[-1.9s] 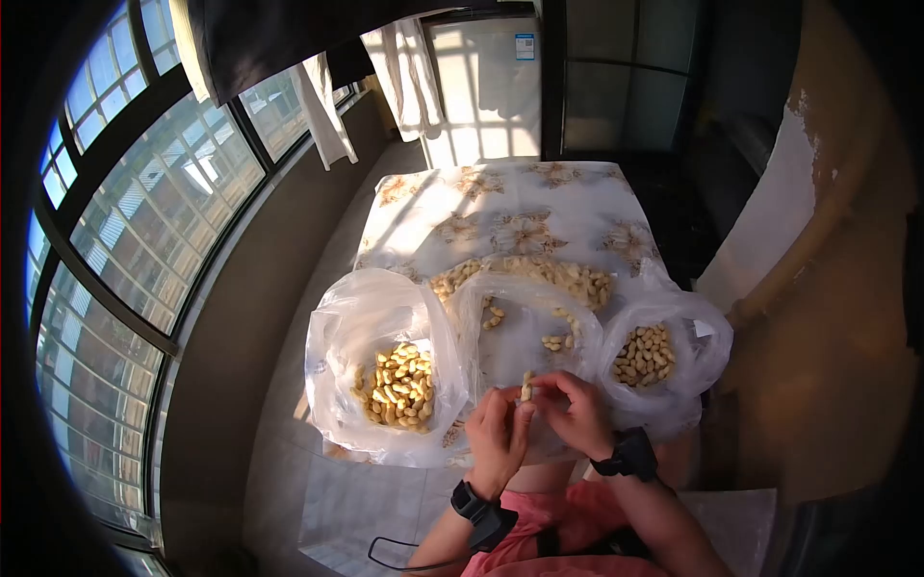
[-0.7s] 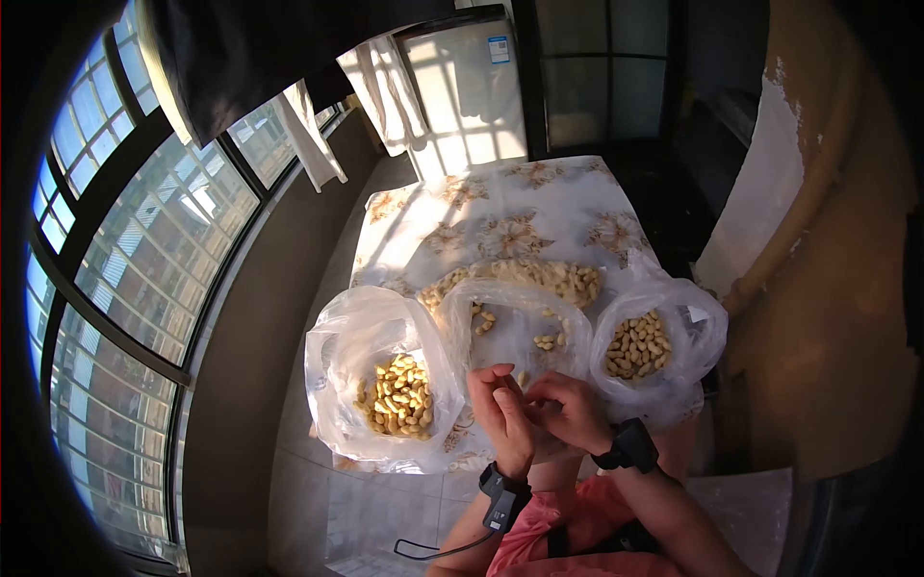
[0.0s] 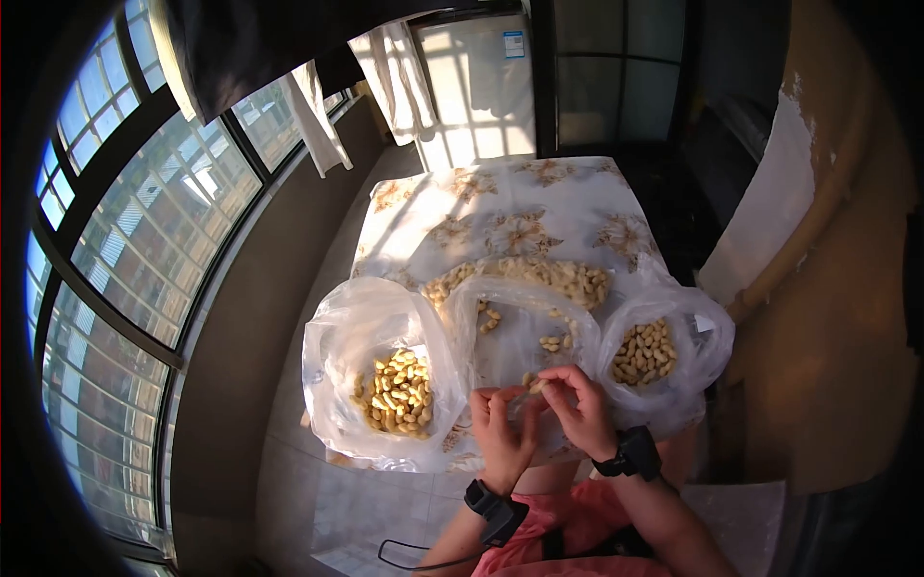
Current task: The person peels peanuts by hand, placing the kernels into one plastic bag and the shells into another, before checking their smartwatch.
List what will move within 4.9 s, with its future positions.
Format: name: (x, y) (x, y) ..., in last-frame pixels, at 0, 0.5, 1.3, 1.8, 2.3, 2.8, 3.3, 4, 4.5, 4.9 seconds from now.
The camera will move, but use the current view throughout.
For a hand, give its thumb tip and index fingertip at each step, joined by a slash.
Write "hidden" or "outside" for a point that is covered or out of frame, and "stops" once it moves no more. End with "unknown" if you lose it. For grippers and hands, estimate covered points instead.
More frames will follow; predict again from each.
peanut in shell: (536, 387) (532, 396) (528, 394) (529, 394) (611, 388) (536, 388) (530, 386) (532, 385) (531, 397) (528, 392)
left hand: (531, 402)/(518, 391) (534, 401)/(524, 393) (521, 396)/(520, 389) (523, 397)/(521, 390) (607, 395)/(604, 386) (522, 392)/(528, 381) (520, 398)/(517, 387) (531, 399)/(523, 390) (537, 401)/(525, 396) (530, 396)/(520, 389)

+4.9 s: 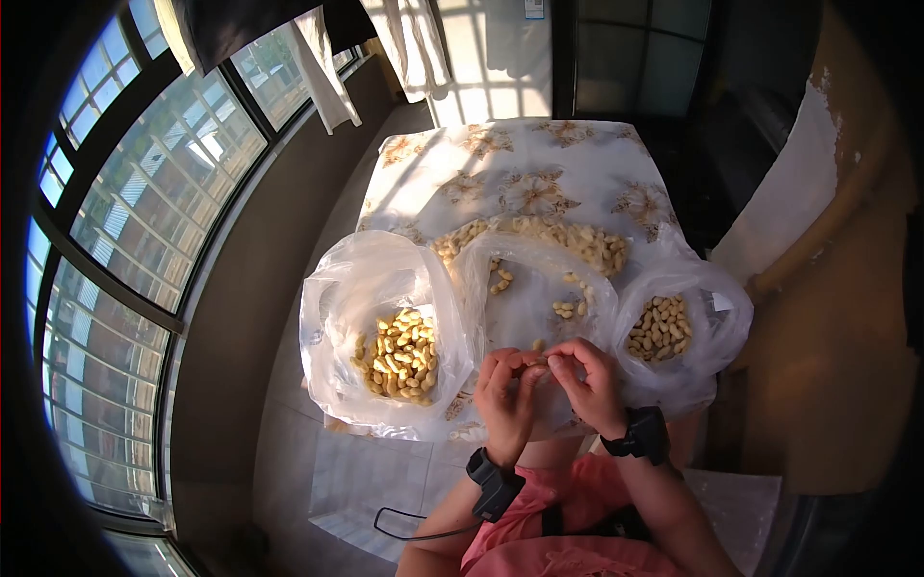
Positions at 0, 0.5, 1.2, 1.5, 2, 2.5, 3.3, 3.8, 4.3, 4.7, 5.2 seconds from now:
left hand: (542, 365)/(532, 357) (533, 361)/(528, 353) (522, 359)/(524, 353) (524, 360)/(526, 357) (524, 360)/(528, 355) (517, 361)/(526, 355) (523, 361)/(523, 356) (529, 361)/(524, 355) (533, 362)/(525, 357) stops

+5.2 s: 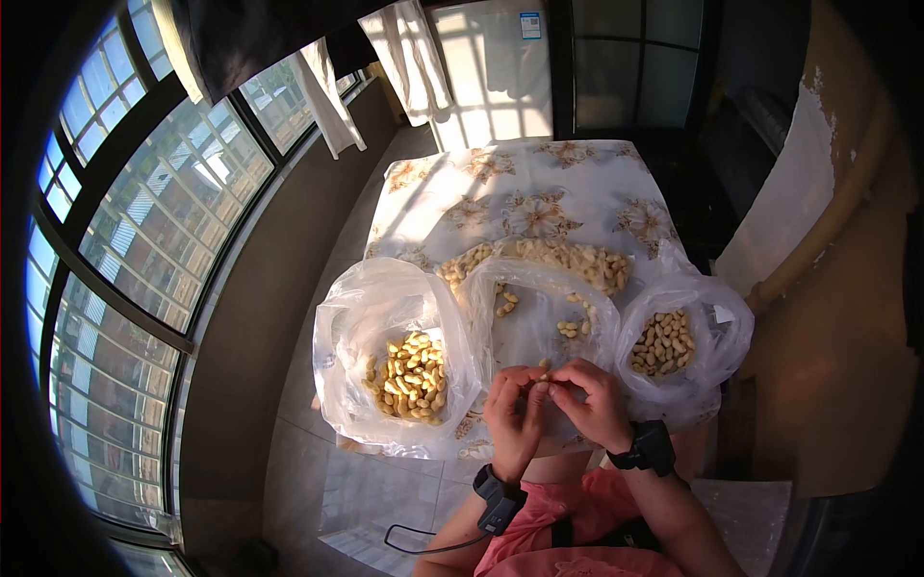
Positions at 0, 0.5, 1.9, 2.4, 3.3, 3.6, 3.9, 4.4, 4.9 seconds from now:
peanut in shell: (546, 378) (544, 378) (569, 398) hidden hidden hidden hidden hidden hidden
left hand: (544, 383)/(538, 373) (542, 382)/(537, 375) (575, 395)/(565, 392) (622, 379)/(620, 355) (555, 384)/(555, 364) (552, 378)/(554, 358) (540, 333)/(540, 303) (574, 346)/(584, 323) (554, 370)/(559, 342)

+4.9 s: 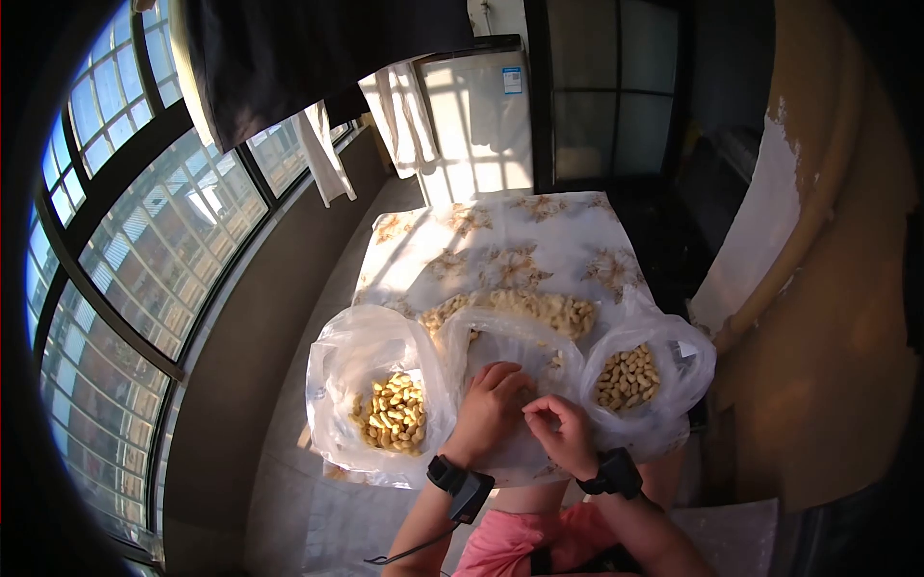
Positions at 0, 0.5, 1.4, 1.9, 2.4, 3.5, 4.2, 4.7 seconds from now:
left hand: (524, 406)/(527, 380) (537, 387)/(529, 368) (519, 377)/(514, 371) (522, 384)/(526, 386) (531, 393)/(532, 397) (511, 387)/(514, 384) (518, 397)/(512, 392) (525, 403)/(519, 399)
right hand: (529, 417)/(527, 410) (530, 416)/(528, 411) (530, 416)/(528, 408) (537, 402)/(537, 386) (535, 405)/(535, 399) (532, 410)/(535, 402) (527, 413)/(526, 397) (531, 411)/(532, 403)

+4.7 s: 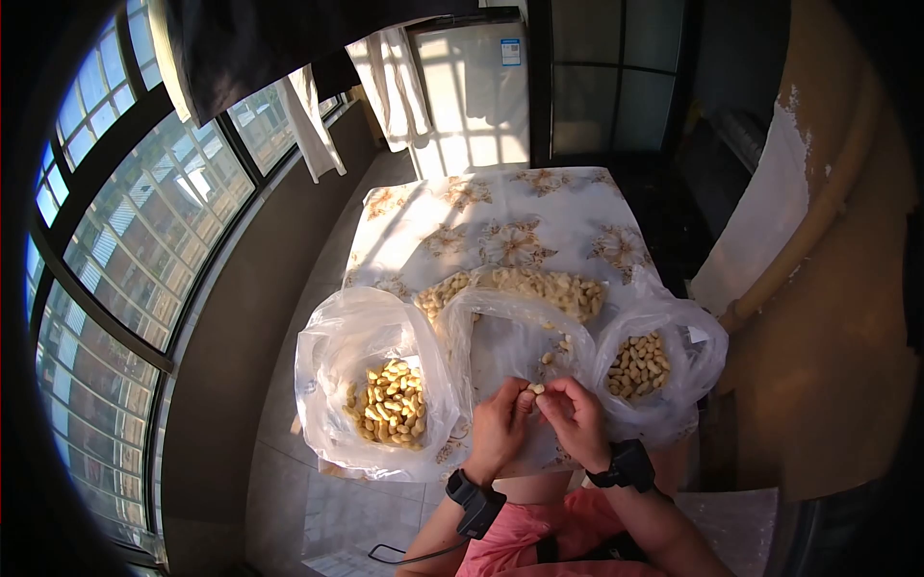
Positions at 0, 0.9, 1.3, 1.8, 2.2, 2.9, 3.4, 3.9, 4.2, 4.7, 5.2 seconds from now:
peanut in shell: (537, 388) (541, 391) (540, 389) (539, 386) (534, 390) (622, 381) hidden hidden hidden hidden hidden
left hand: (534, 392)/(526, 388) (528, 390)/(524, 384) (534, 398)/(530, 384) (533, 392)/(530, 387) (527, 394)/(526, 386) (607, 384)/(609, 363) (529, 392)/(519, 366) (534, 393)/(516, 363) (531, 395)/(519, 368) (522, 394)/(521, 373) (527, 392)/(527, 381)

